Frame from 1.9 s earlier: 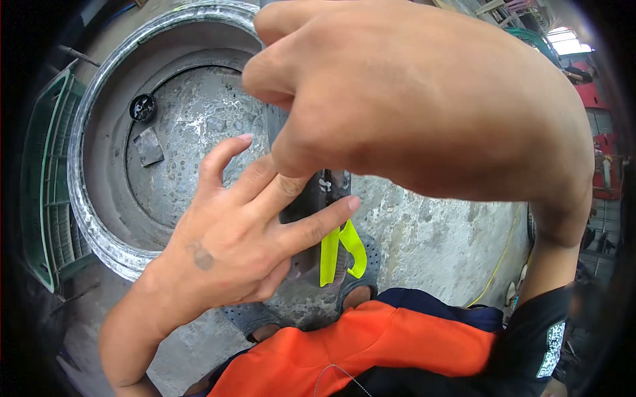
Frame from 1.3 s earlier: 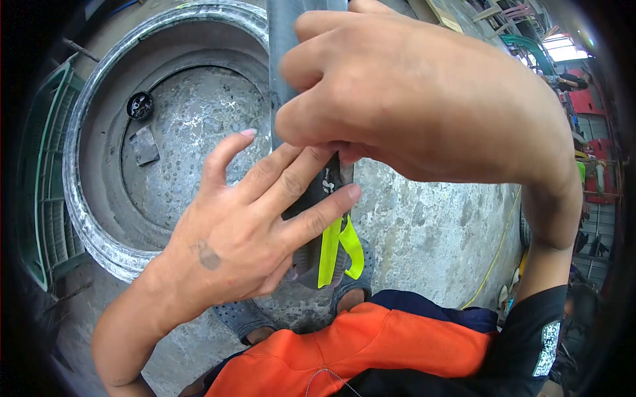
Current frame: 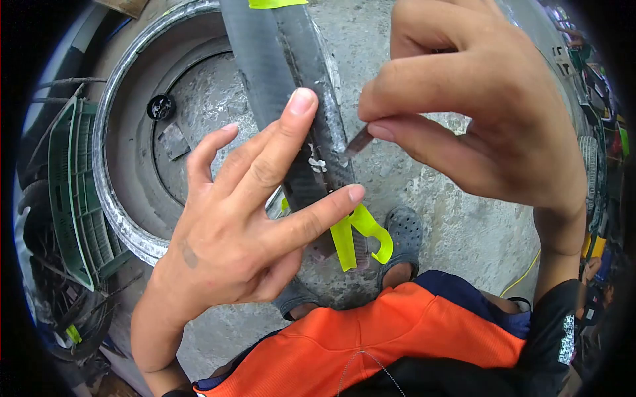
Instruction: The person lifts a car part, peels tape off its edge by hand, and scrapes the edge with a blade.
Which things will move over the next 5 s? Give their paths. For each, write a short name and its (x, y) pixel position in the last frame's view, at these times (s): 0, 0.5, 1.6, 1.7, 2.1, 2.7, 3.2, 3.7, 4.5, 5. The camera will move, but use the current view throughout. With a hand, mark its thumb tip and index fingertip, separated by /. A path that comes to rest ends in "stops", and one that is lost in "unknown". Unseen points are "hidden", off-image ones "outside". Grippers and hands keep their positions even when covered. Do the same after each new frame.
thin metal scraping blade: (364, 137) (406, 173) (417, 172) (418, 174) (396, 175) (418, 149) (424, 165) (386, 166) (399, 194) (363, 240)
left hand: (277, 238)/(340, 196) (288, 239)/(345, 176) (283, 217)/(311, 182) (283, 215)/(308, 185) (281, 217)/(315, 169) (296, 228)/(339, 168) (294, 246)/(335, 194) (290, 215)/(327, 174) (275, 210)/(318, 178) (274, 207)/(329, 170)
right hand: (405, 120)/(414, 105) (403, 188)/(401, 172) (412, 179)/(411, 169) (414, 184)/(413, 168) (414, 170)/(407, 157) (419, 156)/(416, 144) (419, 165)/(415, 153) (410, 164)/(410, 159) (401, 189)/(395, 188) (361, 226)/(362, 223)

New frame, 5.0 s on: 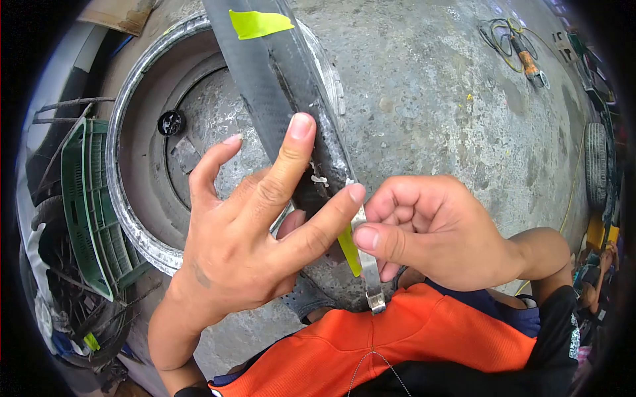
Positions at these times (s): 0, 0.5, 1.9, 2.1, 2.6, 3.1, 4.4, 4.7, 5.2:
thin metal scraping blade: (366, 250) (356, 246) (388, 138) (396, 166) (353, 247) stops
left hand: (283, 222)/(331, 187) (272, 212)/(321, 156) (289, 249)/(357, 206) (283, 250)/(347, 205) (274, 215)/(313, 163) (274, 212)/(319, 170) (275, 212)/(319, 168) (268, 215)/(317, 159) (283, 216)/(332, 181)
right hand: (363, 237)/(364, 234) (353, 231)/(355, 239) (392, 147)/(390, 130) (391, 176)/(390, 162) (357, 240)/(352, 238) (350, 233)/(348, 238) (348, 226)/(349, 236) (352, 230)/(352, 236) (348, 221)/(345, 230)

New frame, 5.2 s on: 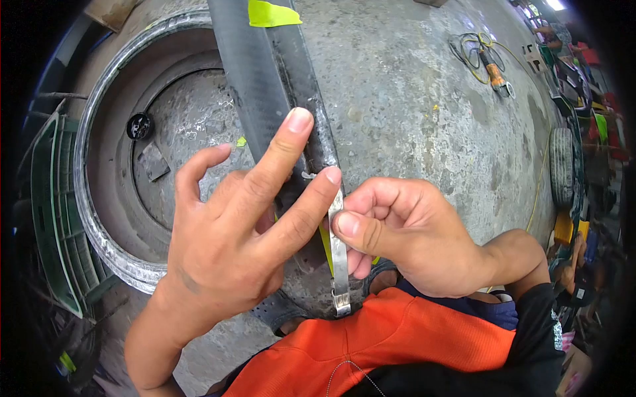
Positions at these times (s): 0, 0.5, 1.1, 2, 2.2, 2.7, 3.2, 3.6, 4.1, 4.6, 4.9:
thin metal scraping blade: (339, 246) (390, 200) (372, 192) (355, 188) (355, 187) (372, 188) (389, 189) (396, 217) (378, 220) (351, 242) (360, 236)
left hand: (267, 218)/(320, 181) (260, 217)/(315, 175) (268, 235)/(329, 195) (275, 231)/(325, 194) (277, 228)/(326, 193) (276, 227)/(322, 192) (278, 223)/(325, 186) (265, 218)/(318, 165) (264, 217)/(315, 151) (265, 223)/(317, 164) (266, 223)/(325, 168)
right hand: (339, 219)/(333, 229) (390, 202)/(387, 196) (381, 200)/(386, 203) (362, 192)/(383, 204) (362, 192)/(384, 205) (357, 186)/(395, 201) (394, 149)/(387, 172) (379, 181)/(385, 199) (373, 190)/(377, 218) (342, 195)/(350, 233) (345, 205)/(349, 220)

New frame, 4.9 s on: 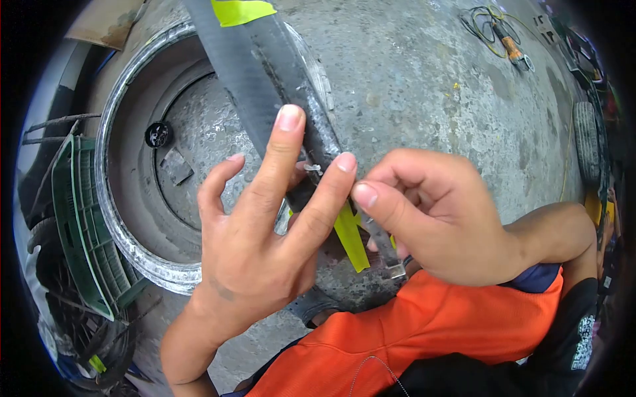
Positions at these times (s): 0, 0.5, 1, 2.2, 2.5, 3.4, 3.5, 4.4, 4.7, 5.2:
thin metal scraping blade: (376, 228) (371, 223) (356, 177) (360, 167) (351, 170) (356, 155) (355, 159) (349, 160) (349, 155) (380, 171)
left hand: (279, 220)/(332, 159) (275, 215)/(314, 138) (270, 218)/(305, 168) (276, 226)/(309, 161) (274, 225)/(312, 162) (276, 229)/(314, 167) (280, 225)/(318, 166) (288, 236)/(319, 173) (284, 230)/(315, 170) (289, 226)/(321, 167)
right hand: (357, 197)/(365, 212) (360, 201)/(370, 219) (370, 185)/(389, 190) (377, 173)/(392, 174) (375, 173)/(395, 173) (368, 170)/(381, 179) (371, 168)/(389, 177) (365, 174)/(392, 169) (358, 170)/(387, 183) (348, 142)/(364, 158)

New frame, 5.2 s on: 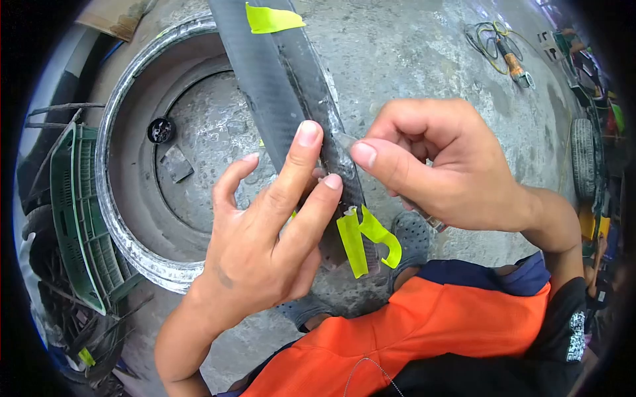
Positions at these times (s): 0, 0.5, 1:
thin metal scraping blade: (390, 185) (406, 172) (357, 142)
right hand: (362, 155)/(375, 171) (373, 123)/(387, 138) (370, 144)/(383, 161)

